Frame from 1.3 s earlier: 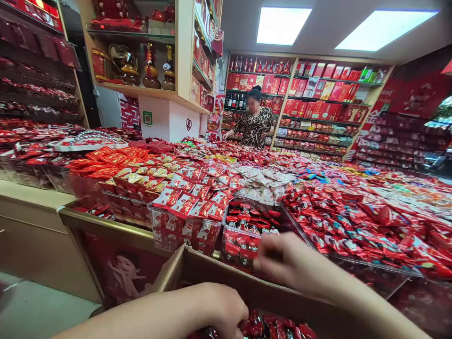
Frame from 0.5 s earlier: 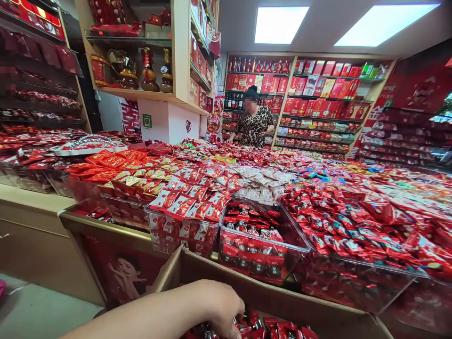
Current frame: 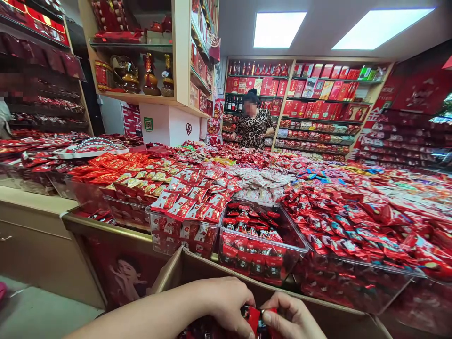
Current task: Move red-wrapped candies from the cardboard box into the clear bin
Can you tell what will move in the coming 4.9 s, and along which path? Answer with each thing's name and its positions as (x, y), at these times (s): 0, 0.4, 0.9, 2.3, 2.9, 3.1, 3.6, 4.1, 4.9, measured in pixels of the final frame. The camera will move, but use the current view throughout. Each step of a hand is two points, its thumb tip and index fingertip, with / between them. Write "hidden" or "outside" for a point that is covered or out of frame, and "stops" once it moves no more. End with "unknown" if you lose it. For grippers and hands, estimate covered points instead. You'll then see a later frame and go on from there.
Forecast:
red and black wrapped candy: (258, 321) (274, 293) (277, 294) hidden hidden hidden hidden hidden hidden
red and black wrapped candy: hidden hidden hidden hidden (265, 279) (268, 282) (271, 289) (276, 285) (271, 218)
left hand: outside/(250, 327) (270, 281)/(258, 297) (276, 292)/(255, 303) (269, 330)/(265, 331) (269, 270)/(269, 274) (272, 285)/(272, 270) (269, 269)/(272, 281) (274, 286)/(271, 269) (275, 283)/(272, 295)
right hand: (263, 313)/(266, 321) (288, 284)/(284, 293) (289, 287)/(284, 283) (233, 216)/(231, 216) (267, 281)/(271, 292) (276, 280)/(274, 288) (286, 300)/(280, 289) (284, 292)/(282, 294) (278, 223)/(280, 227)

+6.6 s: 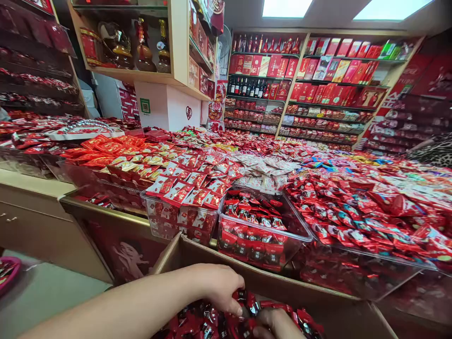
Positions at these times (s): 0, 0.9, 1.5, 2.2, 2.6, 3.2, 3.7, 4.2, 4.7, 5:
red and black wrapped candy: (249, 303) (268, 288) (258, 204) (254, 205) hidden hidden hidden hidden hidden hidden
red and black wrapped candy: hidden hidden hidden hidden hidden (234, 300) (266, 294) (276, 285) (269, 196) hidden
left hand: (244, 322)/(243, 297) (266, 302)/(263, 290) (247, 337)/(249, 316) (241, 338)/(244, 312) (236, 331)/(236, 308) (233, 320)/(237, 298) (272, 326)/(275, 312) (273, 329)/(276, 307) (255, 315)/(261, 303) (250, 316)/(259, 306)
right hand: (253, 328)/outside (278, 289)/(274, 291) (266, 199)/(261, 199) (257, 210)/(256, 210) (253, 265)/(255, 273) outside (273, 286)/(278, 295) (292, 277)/(288, 271) (270, 200)/(267, 202) (265, 207)/(268, 208)

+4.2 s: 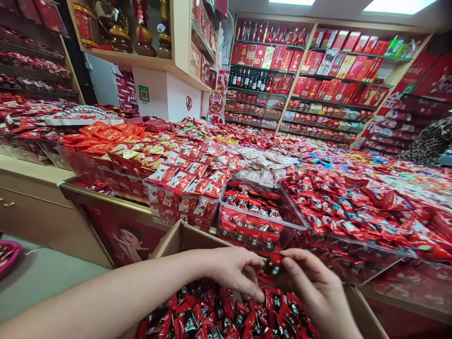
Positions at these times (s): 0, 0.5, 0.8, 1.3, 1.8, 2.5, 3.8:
red and black wrapped candy: (272, 266) (268, 187) hidden hidden hidden hidden hidden
red and black wrapped candy: hidden hidden hidden hidden (248, 296) (270, 275) (246, 199)
left hand: (267, 302)/(270, 285) (250, 292)/(256, 282) (246, 293)/(254, 285) (228, 315)/(231, 295) (243, 307)/(245, 284) (270, 281)/(267, 287) (251, 312)/(256, 294)
right hand: (287, 258)/(284, 253) (268, 191)/(266, 192) (263, 198)/(266, 199) (248, 316)/(244, 319) (256, 312)/(260, 320) (279, 276)/(274, 277) (248, 195)/(246, 194)

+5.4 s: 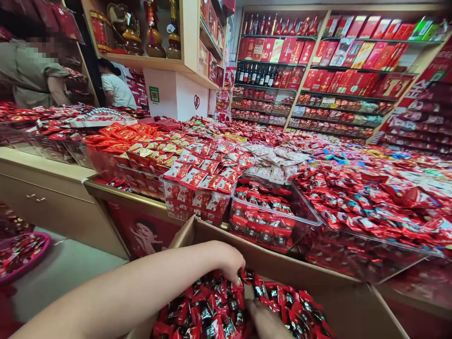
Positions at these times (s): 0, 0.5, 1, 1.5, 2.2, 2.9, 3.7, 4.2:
red and black wrapped candy: hidden (269, 270) (276, 268) (252, 201) hidden hidden hidden hidden
left hand: (238, 289)/(242, 276) (270, 287)/(266, 281) (261, 293)/(262, 288) (257, 294)/(259, 280) (250, 302)/(252, 282) (245, 296)/(245, 279) (241, 296)/(242, 276) (238, 296)/(240, 276)

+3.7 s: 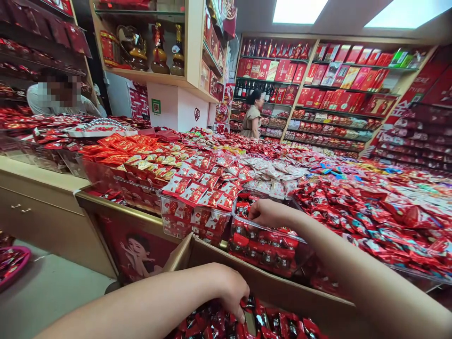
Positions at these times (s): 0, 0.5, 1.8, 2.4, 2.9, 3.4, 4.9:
left hand: (246, 330)/(246, 303) (242, 330)/(243, 303) (240, 326)/(243, 302) (235, 330)/(237, 307) (236, 322)/(240, 299) (245, 312)/(245, 292) (284, 262)/(288, 272)
right hand: (254, 225)/(254, 228) (259, 224)/(257, 228) (252, 223)/(249, 222) (256, 203)/(259, 212) unknown

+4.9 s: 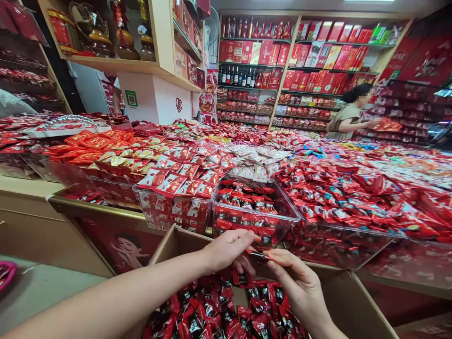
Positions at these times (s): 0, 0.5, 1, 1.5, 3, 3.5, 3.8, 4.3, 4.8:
red and black wrapped candy: (257, 254) (256, 257) (274, 240) (246, 200) hidden hidden hidden hidden hidden
left hand: (258, 241)/(264, 250) (260, 268)/(262, 244) (251, 273)/(256, 270) (240, 209)/(245, 207) (251, 201)/(250, 200) (264, 316)/(257, 321) (253, 328)/(246, 329) (271, 298)/(274, 274) (270, 283)/(275, 276)
right hand: (272, 268)/(269, 264) (268, 259)/(263, 260) (289, 243)/(282, 233) (247, 206)/(246, 207) unknown

